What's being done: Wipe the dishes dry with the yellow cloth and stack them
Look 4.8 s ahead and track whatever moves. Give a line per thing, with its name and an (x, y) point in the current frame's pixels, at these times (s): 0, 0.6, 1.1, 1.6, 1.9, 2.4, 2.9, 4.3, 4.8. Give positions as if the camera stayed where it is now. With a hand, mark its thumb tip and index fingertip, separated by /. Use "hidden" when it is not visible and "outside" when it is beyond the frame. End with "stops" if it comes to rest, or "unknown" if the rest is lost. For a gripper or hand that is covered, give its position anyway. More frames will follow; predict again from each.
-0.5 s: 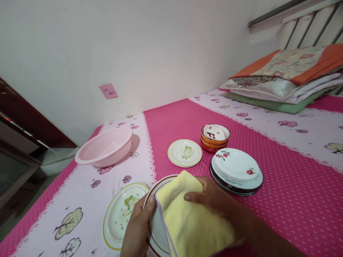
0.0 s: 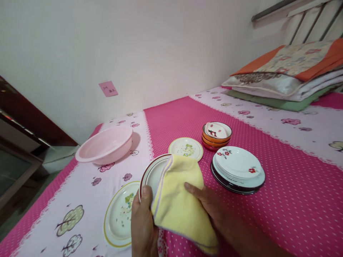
yellow cloth: (182, 201) (193, 207) (184, 198) (189, 206) (187, 195) (187, 194) (188, 193) hidden (177, 198)
white plate with red rim and red emblem: (166, 189) (173, 207) (169, 185) (170, 202) (171, 191) (178, 189) (172, 190) (170, 180) (157, 187)
left hand: (149, 183)/(151, 184) (167, 194)/(166, 183) (156, 182)/(155, 184) (160, 188)/(159, 181) (161, 183)/(159, 183) (163, 183)/(159, 179) (156, 181)/(156, 181) (150, 181)/(159, 177) (150, 192)/(148, 187)
right hand: (186, 183)/(176, 180) (192, 192)/(183, 188) (187, 183)/(178, 184) (191, 191)/(182, 185) (189, 182)/(181, 178) unknown

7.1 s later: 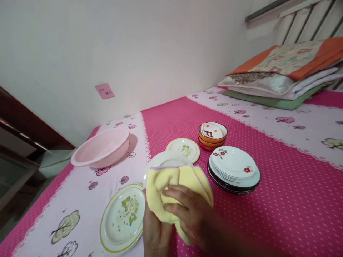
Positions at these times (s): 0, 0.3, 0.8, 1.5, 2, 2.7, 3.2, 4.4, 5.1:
yellow cloth: (177, 189) (179, 183) (188, 183) (185, 189) (184, 187) (192, 207) (206, 221) (203, 215) (175, 226)
white plate with red rim and red emblem: (170, 182) (159, 185) (183, 201) (167, 183) (165, 186) (174, 172) (174, 220) (170, 192) (147, 178)
left hand: (151, 189)/(159, 178) (137, 191)/(152, 177) (171, 194)/(174, 177) (154, 188)/(156, 174) (155, 187)/(160, 177) (151, 186)/(152, 183) (160, 195)/(161, 195) (156, 191)/(156, 191) (136, 190)/(136, 194)
right hand: (183, 215)/(163, 208) (190, 195)/(177, 181) (185, 199)/(172, 187) (182, 190)/(182, 168) (182, 207)/(166, 189) (192, 179)/(187, 172) (192, 199)/(183, 192) (196, 192)/(185, 188) (170, 210)/(164, 198)

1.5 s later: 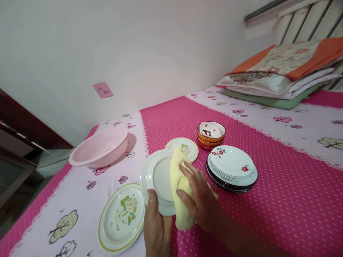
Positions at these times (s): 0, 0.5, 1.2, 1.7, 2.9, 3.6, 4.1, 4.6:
yellow cloth: (183, 188) (183, 187) (190, 206) (204, 220) (202, 213) (174, 225) (177, 223) (179, 222)
white plate with red rim and red emblem: (166, 182) (164, 186) (173, 171) (172, 219) (168, 191) (147, 177) (166, 158) (173, 154)
left hand: (153, 187)/(155, 174) (154, 186)/(159, 176) (150, 185)/(151, 182) (159, 194)/(160, 194) (154, 191)/(155, 190) (135, 189)/(134, 193) (155, 166)/(150, 174) unknown
right hand: (180, 189)/(180, 167) (181, 206)/(164, 188) (190, 178)/(186, 171) (190, 198)/(182, 191) (194, 191)/(183, 188) (169, 209)/(163, 197) unknown

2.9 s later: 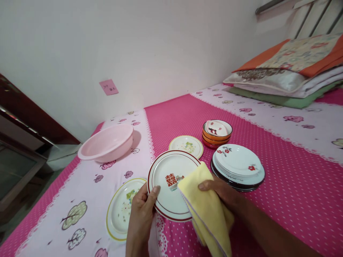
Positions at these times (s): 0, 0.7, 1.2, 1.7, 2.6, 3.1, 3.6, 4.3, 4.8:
yellow cloth: (207, 208) (179, 219) (181, 218) (184, 216) (182, 216) (186, 225) (189, 221) (193, 215) (180, 201)
white plate with red rim and red emblem: (175, 186) (151, 173) (167, 156) (175, 152) (184, 147) stops
left hand: (161, 185)/(161, 185) (141, 183)/(140, 187) (160, 162)/(156, 169) unknown
right hand: (200, 187)/(188, 183) (174, 204)/(168, 192) unknown

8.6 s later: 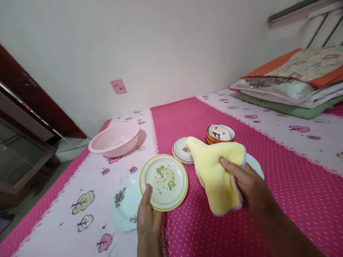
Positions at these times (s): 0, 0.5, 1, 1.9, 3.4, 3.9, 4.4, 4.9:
yellow cloth: (218, 173) (190, 190) (189, 188) (197, 176) (208, 200) (207, 209) (196, 202) (186, 200)
yellow-rimmed plate with green pattern: (164, 182) (180, 187) (174, 182) (189, 188) (197, 212) (195, 220) (172, 192) (170, 179)
left hand: (152, 186)/(152, 178) (168, 183)/(173, 175) (160, 183)/(166, 173) (167, 183)/(178, 172) (183, 191)/(185, 183) (182, 193)/(186, 188) (155, 184)/(157, 178) (155, 184)/(155, 177)
right hand: (219, 157)/(211, 152) (190, 180)/(192, 161) (188, 183)/(185, 164) (189, 174)/(188, 159) (191, 188)/(186, 166) (189, 188)/(189, 178) (189, 174)/(186, 172) (187, 182)/(181, 176)

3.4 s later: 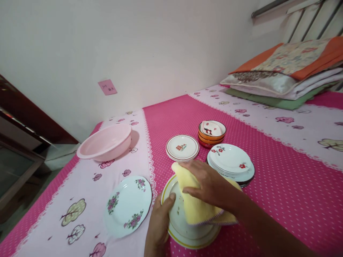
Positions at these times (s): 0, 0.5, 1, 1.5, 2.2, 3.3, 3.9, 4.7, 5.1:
yellow cloth: (201, 198) (201, 207) (189, 201) (180, 199) (188, 200) (197, 207) (187, 198) (186, 184) (176, 196)
yellow-rimmed plate with green pattern: (190, 211) (189, 221) (165, 193) (163, 180) (166, 199) (180, 220) (166, 188) (181, 187) (179, 188)
left hand: (176, 191)/(178, 183) (175, 194)/(180, 188) (148, 186)/(151, 180) (147, 187)/(148, 179) (149, 186)/(151, 181) (166, 192)/(168, 183) (147, 184)/(146, 178) (161, 183)/(170, 173) (158, 184)/(167, 175)
right hand: (184, 187)/(179, 165) (182, 188)/(182, 177) (182, 173)/(179, 171) (180, 182)/(175, 176) (184, 185)/(176, 179) (187, 195)/(182, 190) (185, 184)/(177, 180) (180, 181)/(180, 162) (171, 210)/(158, 192)

